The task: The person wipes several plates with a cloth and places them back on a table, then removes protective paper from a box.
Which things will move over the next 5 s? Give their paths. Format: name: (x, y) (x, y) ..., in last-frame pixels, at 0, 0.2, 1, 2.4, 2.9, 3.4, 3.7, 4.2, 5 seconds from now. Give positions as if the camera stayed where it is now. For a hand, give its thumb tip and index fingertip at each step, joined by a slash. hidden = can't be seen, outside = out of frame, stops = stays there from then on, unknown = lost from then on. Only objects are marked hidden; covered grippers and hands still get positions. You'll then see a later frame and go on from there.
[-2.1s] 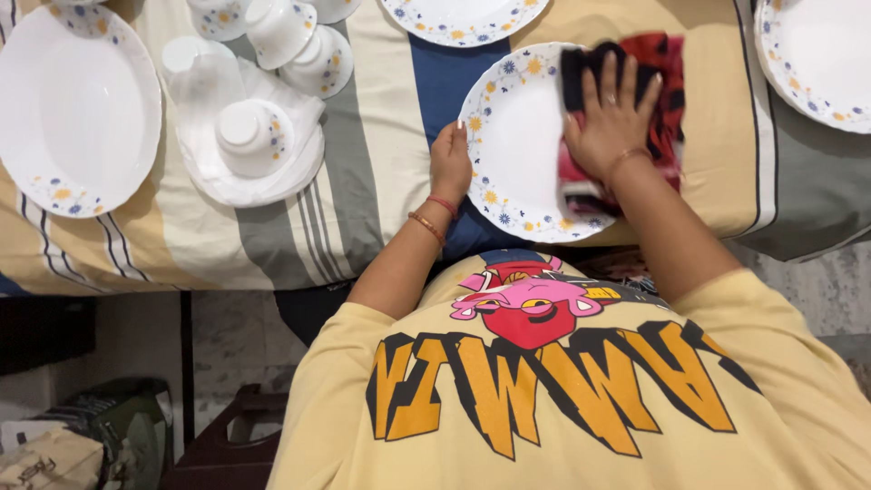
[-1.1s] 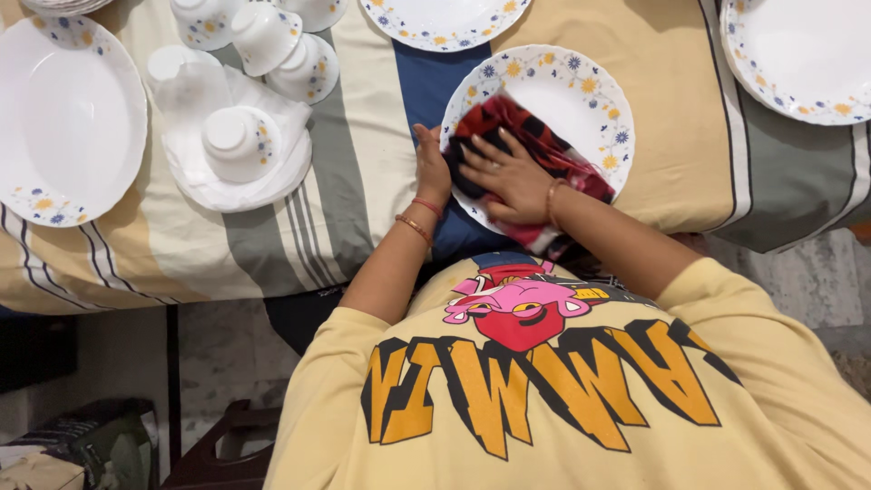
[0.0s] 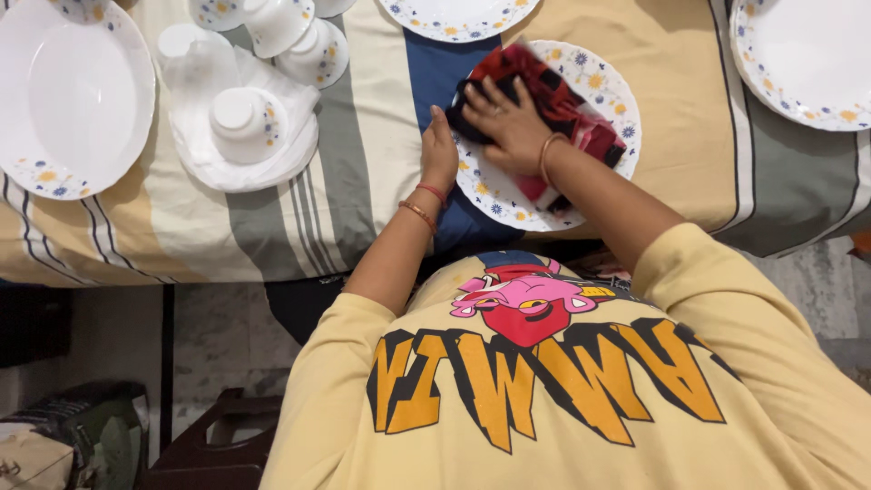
round white floral plate: (546, 135) (540, 134) (541, 132) (542, 134) (530, 127) (536, 126) (547, 137) (563, 122) (552, 139)
red, pink and black cloth: (538, 120) (540, 171) (603, 153) (563, 91) (600, 182) (614, 178) (638, 154) (683, 126) (531, 100)
left hand: (434, 107)/(456, 110) (438, 108)/(460, 113) (447, 109)/(461, 114) (455, 110)/(460, 111) (444, 108)/(447, 107) (493, 213)/(494, 173) (500, 193)/(505, 183) (472, 127)/(488, 120) (453, 134)/(478, 146)
right hand: (490, 152)/(469, 110) (508, 216)/(473, 191) (563, 199)/(529, 192) (507, 105)/(503, 61) (553, 220)/(549, 172) (590, 214)/(580, 189) (634, 179)/(632, 163) (713, 85)/(746, 50) (487, 109)/(477, 83)

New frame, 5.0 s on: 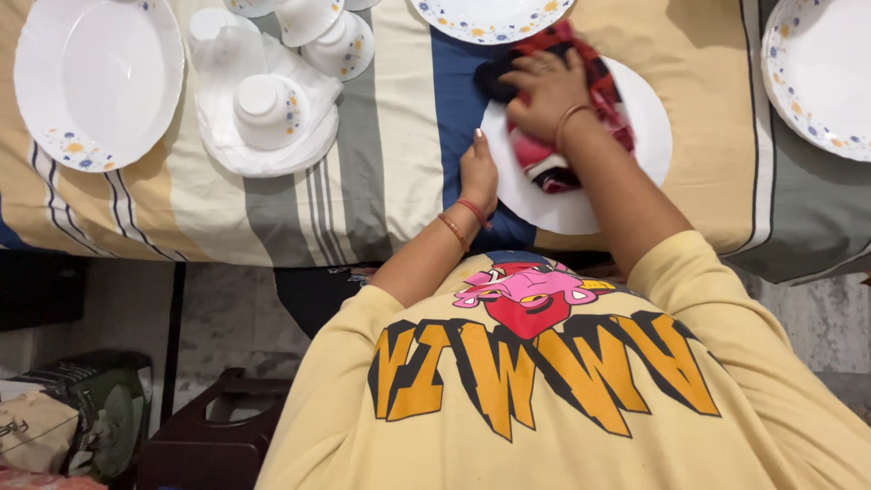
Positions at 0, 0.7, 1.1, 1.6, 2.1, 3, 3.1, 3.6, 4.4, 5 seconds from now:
round white floral plate: (576, 144) (575, 143) (577, 144) (573, 140) (569, 126) (569, 127) (570, 126) (573, 124) (598, 129) (597, 129)
red, pink and black cloth: (561, 102) (614, 190) (569, 125) (626, 161) (622, 185) (634, 180) (638, 175) (657, 145) (638, 102) (634, 101)
left hand: (478, 132)/(500, 146) (479, 130)/(501, 133) (483, 129)/(500, 139) (481, 123)/(501, 129) (499, 100)/(484, 92) (554, 155)/(556, 107) (537, 124)/(533, 82) (474, 93)/(483, 118) (540, 205)/(501, 104) (541, 201)/(505, 108)
right hand: (515, 108)/(508, 81) (564, 210)/(569, 165) (515, 138)/(513, 94) (567, 169)/(591, 119) (597, 225)/(573, 194) (617, 204)/(599, 174) (620, 199)/(606, 170) (674, 133)/(677, 112) (587, 112)/(592, 66) (583, 105)/(586, 62)

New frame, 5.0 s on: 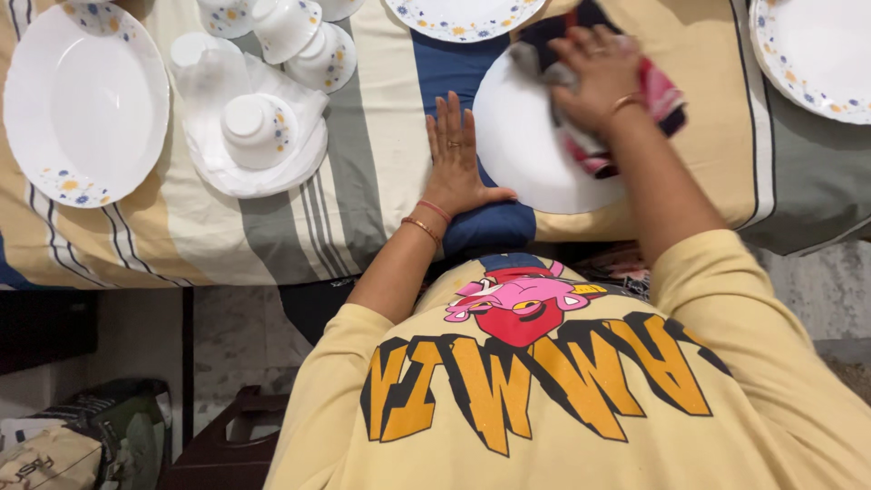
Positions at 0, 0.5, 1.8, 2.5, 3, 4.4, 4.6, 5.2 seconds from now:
round white floral plate: (563, 122) (568, 121) (566, 121) (561, 123) (568, 118) (555, 115) (554, 116) (530, 87)
red, pink and black cloth: (603, 88) (551, 139) (612, 157) (594, 87) (602, 158) (681, 132) stops
left hand: (517, 199)/(466, 110) (515, 197)/(466, 109) (511, 195)/(468, 107) (511, 200)/(478, 112) (515, 197)/(478, 110) (518, 152)/(479, 106) (510, 148)/(474, 107) (502, 146)/(475, 99)
right hand: (552, 97)/(551, 52) (510, 174)/(493, 131) (583, 194)/(564, 148) (539, 101)/(557, 43) (562, 184)/(562, 136) (612, 155)/(645, 133) (618, 147)/(636, 133) (589, 174)/(587, 154)

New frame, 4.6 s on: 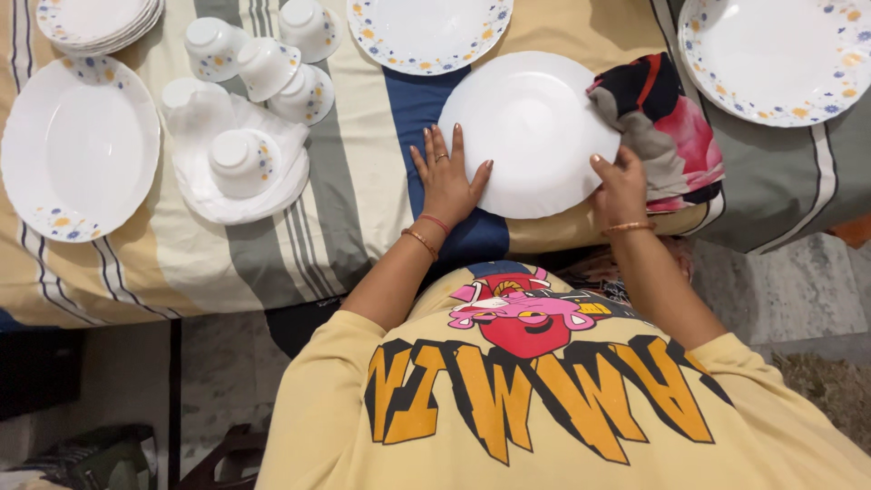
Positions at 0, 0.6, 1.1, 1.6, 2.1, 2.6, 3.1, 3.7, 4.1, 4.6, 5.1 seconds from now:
round white floral plate: (528, 135) (501, 107) (651, 97) (776, 82) (797, 40) (795, 42) (788, 47) (771, 50) stops
round white floral plate: (429, 18) (429, 18) (429, 18) (429, 18) (429, 18) (429, 18) (429, 18) (429, 18) (429, 18) (420, 21) (396, 60)
left hand: (489, 165)/(453, 128) (480, 163)/(453, 121) (511, 186)/(500, 137) (512, 196)/(507, 147) stops
right hand: (590, 161)/(606, 148) (561, 186)/(557, 167) (662, 183)/(653, 172) (759, 154)/(749, 154) (776, 122)/(764, 117) (776, 116)/(762, 111) (768, 117)/(759, 110) (744, 141)/(750, 107) (570, 156)/(595, 101) (575, 154)/(596, 112) (572, 152)/(589, 115)

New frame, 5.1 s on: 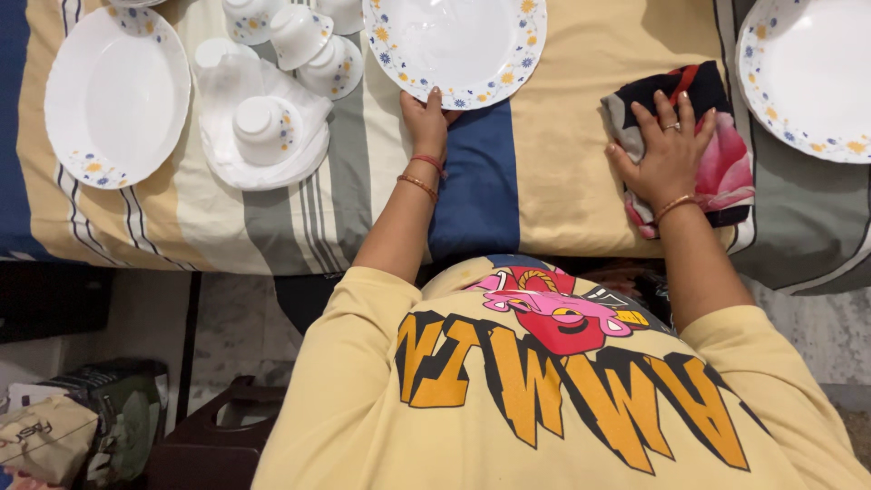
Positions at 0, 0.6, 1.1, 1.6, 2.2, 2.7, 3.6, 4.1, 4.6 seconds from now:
round white floral plate: (455, 30) (457, 39) (455, 47) (311, 98) (77, 326) (86, 308) (564, 163) outside hidden
red, pink and black cloth: (680, 147) (680, 147) (680, 147) (669, 153) (508, 136) (480, 169) (454, 163) stops
left hand: (436, 88)/(425, 82) (431, 97)/(423, 88) (425, 103)/(420, 92) (284, 158)/(275, 142) (67, 355)/(48, 356) (92, 354)/(67, 353) (452, 201)/(456, 170) (695, 295)/(713, 267) (666, 347)/(706, 329)
right hand: (612, 149)/(635, 114) (617, 146)/(637, 112) (618, 145)/(636, 113) (671, 120)/(668, 104) (477, 106)/(467, 87) (450, 134)/(456, 98) (614, 249)/(602, 217) outside unknown

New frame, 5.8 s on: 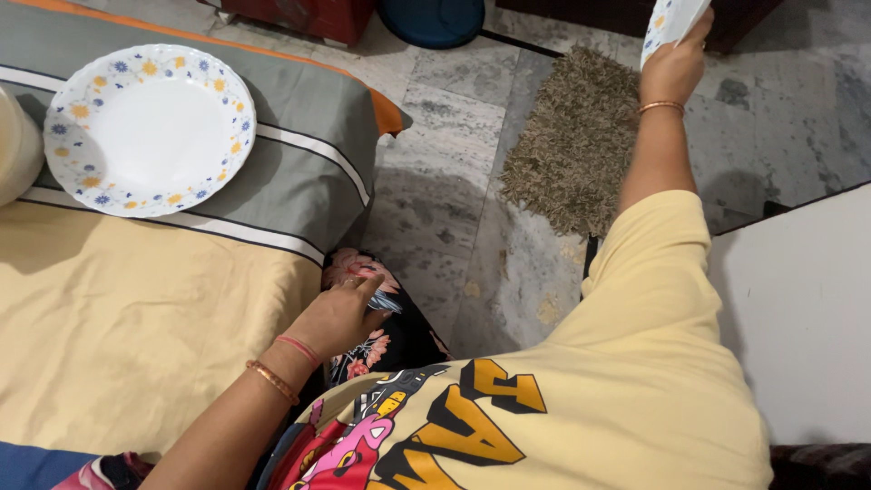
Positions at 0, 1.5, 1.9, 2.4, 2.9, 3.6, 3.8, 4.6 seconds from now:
round white floral plate: (672, 24) (691, 15) (714, 12) (405, 51) outside outside (14, 489) (110, 381)
red, pink and black cloth: (109, 474) (109, 474) (109, 474) (109, 474) (109, 474) (140, 441) (161, 377) (91, 463)
left hand: (384, 317)/(377, 276) (380, 317)/(372, 278) (378, 312)/(371, 272) (240, 290)/(226, 258) outside outside outside outside/(15, 470)
right hand: (677, 47)/(715, 4) (700, 37)/outside (715, 44)/(749, 17) (474, 123)/(462, 88) (105, 452)/(89, 442) (206, 412)/(157, 438) (247, 324)/(206, 331) (155, 487)/(78, 479)

